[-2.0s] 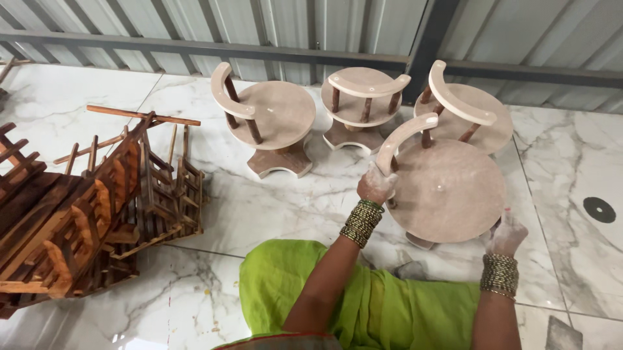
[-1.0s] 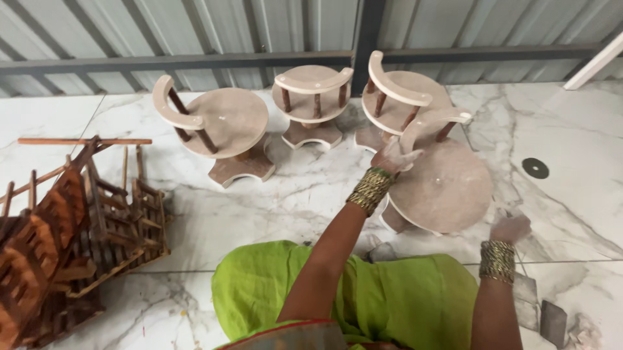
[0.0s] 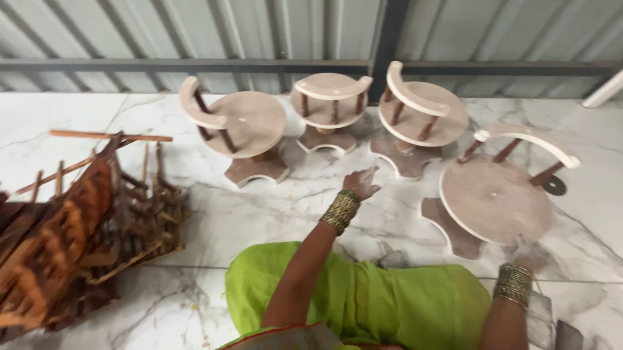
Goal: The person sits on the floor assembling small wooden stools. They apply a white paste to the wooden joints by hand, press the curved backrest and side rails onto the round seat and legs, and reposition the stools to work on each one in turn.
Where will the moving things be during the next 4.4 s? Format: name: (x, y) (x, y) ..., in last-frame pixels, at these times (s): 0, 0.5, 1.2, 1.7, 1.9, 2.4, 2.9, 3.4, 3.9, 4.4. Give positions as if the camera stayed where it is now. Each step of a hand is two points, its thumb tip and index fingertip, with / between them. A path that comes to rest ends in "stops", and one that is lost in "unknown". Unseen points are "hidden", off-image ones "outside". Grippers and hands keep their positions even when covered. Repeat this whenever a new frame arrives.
small round wooden stool with curved backrest: (243, 125) (243, 125) (259, 145) (310, 167) (334, 179) (346, 183) stops
left hand: (384, 186)/(382, 162) (258, 148)/(228, 140) (245, 136)/(237, 138) (299, 153)/(290, 152) (317, 160)/(309, 152) (313, 153)/(270, 157) (437, 180)/(439, 160) (392, 234)/(381, 216) (362, 259)/(347, 242) (339, 196)/(290, 202)
right hand: (520, 224)/(531, 222) (511, 240)/(516, 242) (534, 253)/(525, 251) (601, 267)/(594, 263) (586, 251)/(595, 247) (580, 244)/(602, 249) (509, 193)/(537, 189) (537, 204)/(555, 207) (459, 191)/(479, 185) (394, 208)/(401, 197)

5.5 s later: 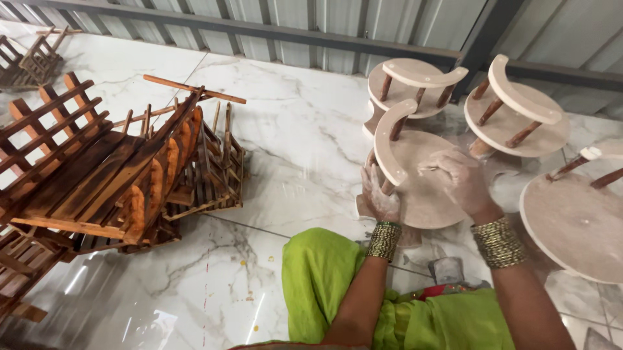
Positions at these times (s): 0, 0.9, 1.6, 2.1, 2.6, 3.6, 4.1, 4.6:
left hand: (391, 187)/(372, 164) (394, 189)/(375, 167) (376, 182)/(370, 163) (393, 186)/(375, 165) (393, 185)/(376, 165) (387, 187)/(372, 165) (391, 182)/(369, 159) (387, 192)/(358, 172)
right hand: (432, 172)/(423, 167) (405, 109)/(405, 102) (419, 111)/(414, 108) (414, 113)/(407, 110) (439, 156)/(436, 151) (407, 190)/(395, 183) (453, 222)/(455, 211) (464, 203)/(467, 192)

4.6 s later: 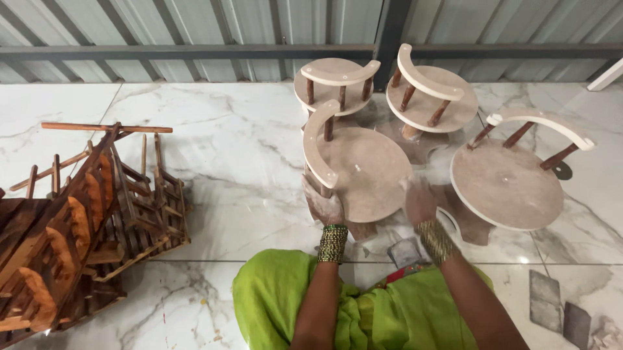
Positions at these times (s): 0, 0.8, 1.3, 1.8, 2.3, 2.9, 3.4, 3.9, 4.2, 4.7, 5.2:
small round wooden stool with curved backrest: (359, 174) (358, 173) (359, 174) (364, 176) (364, 173) (364, 169) (363, 165) (363, 167) (363, 168) (363, 168) (341, 167)
left hand: (334, 191)/(302, 177) (332, 190)/(306, 174) (336, 187)/(305, 171) (378, 225)/(353, 193) (382, 208)/(373, 184) (370, 207)/(354, 186) (339, 180)/(329, 174) (343, 186)/(333, 180) (345, 189)/(335, 181) (362, 194)/(353, 188) (357, 187)/(345, 193)
right hand: (404, 185)/(405, 175) (368, 127)/(370, 130) (409, 177)/(415, 184) (415, 172)/(424, 179) (409, 180)/(409, 183) (408, 182)/(409, 183) (413, 163)/(414, 161) (402, 197)/(399, 192) (370, 208)/(365, 207) (412, 175)/(410, 176) (391, 159)/(386, 160)

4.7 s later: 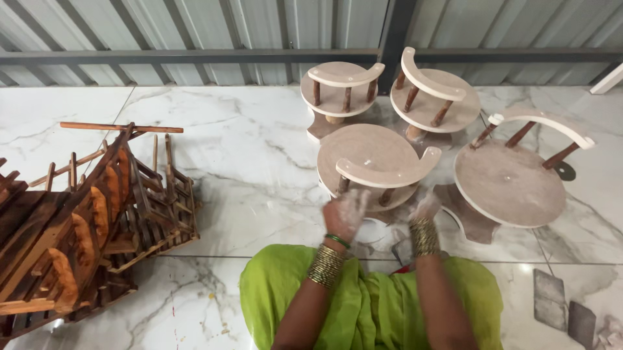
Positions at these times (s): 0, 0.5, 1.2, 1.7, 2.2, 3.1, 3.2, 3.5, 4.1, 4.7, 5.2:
small round wooden stool with curved backrest: (368, 167) (346, 166) (281, 169) (315, 175) (318, 172) (317, 175) (317, 175) (317, 173) stops
left hand: (366, 193)/(358, 187) (362, 186)/(350, 192) (231, 180)/(233, 173) (273, 183)/(278, 178) (299, 170)/(283, 178) (318, 177)/(306, 160) (319, 180)/(306, 161) (322, 185)/(312, 157) (322, 191)/(316, 161) stops
right hand: (416, 174)/(413, 175) (395, 158)/(390, 160) (341, 188)/(358, 184) (375, 186)/(389, 187) (387, 173)/(390, 157) (310, 199)/(311, 194) (307, 206)/(310, 202) (339, 170)/(340, 163) (328, 182)/(328, 170) (332, 181)/(331, 174) (330, 177)/(334, 170)

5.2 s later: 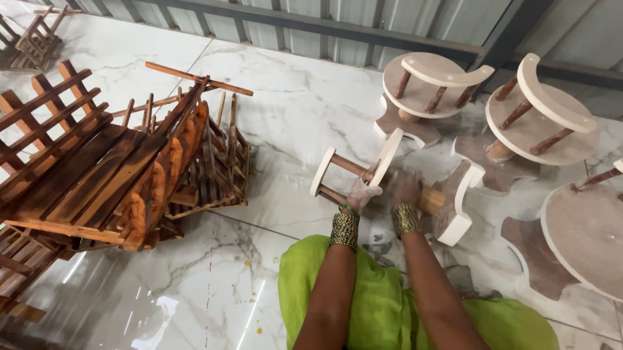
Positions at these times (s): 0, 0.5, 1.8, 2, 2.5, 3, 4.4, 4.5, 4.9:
left hand: (385, 187)/(386, 156) (383, 189)/(381, 156) (388, 189)/(383, 164) (387, 188)/(380, 174) (389, 188)/(381, 174) (387, 189)/(383, 160) (383, 191)/(380, 162) (383, 192)/(380, 160) (384, 189)/(378, 168)
right hand: (391, 178)/(397, 172) (413, 166)/(421, 150) (403, 164)/(411, 164) (411, 164)/(416, 167) (407, 160)/(412, 160) (394, 155)/(399, 151) (385, 201)/(397, 169) (386, 197)/(395, 165) (390, 194)/(401, 163)

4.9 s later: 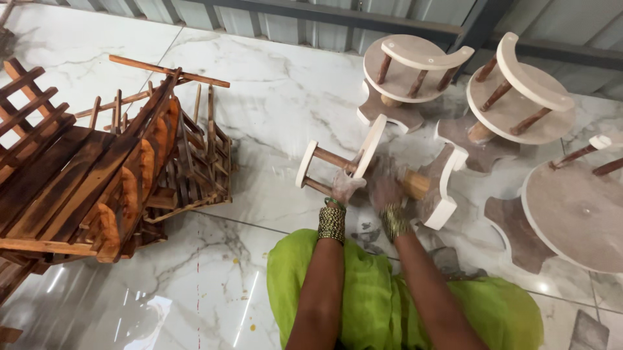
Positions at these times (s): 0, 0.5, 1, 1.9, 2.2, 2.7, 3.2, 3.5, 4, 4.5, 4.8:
small round wooden stool with curved backrest: (369, 159) (369, 160) (369, 159) (369, 159) (366, 162) (362, 160) (359, 160) (358, 160) (359, 159) (356, 159) (362, 160)
left hand: (369, 177)/(362, 156) (369, 180)/(363, 151) (367, 177)/(361, 156) (370, 175)/(358, 162) (367, 180)/(365, 145) (356, 183)/(353, 180) (353, 184)/(350, 183) (352, 183)/(349, 178) (352, 181)/(351, 177) (351, 178)/(350, 173) (357, 179)/(356, 175)
right hand: (375, 181)/(385, 149) (367, 174)/(370, 145) (359, 169)/(362, 155) (371, 176)/(376, 154) (368, 181)/(380, 151) (373, 177)/(378, 150) (374, 171)/(375, 158) (374, 173)/(374, 156) (385, 165)/(382, 159) (438, 189)/(443, 181) (441, 200)/(438, 196)

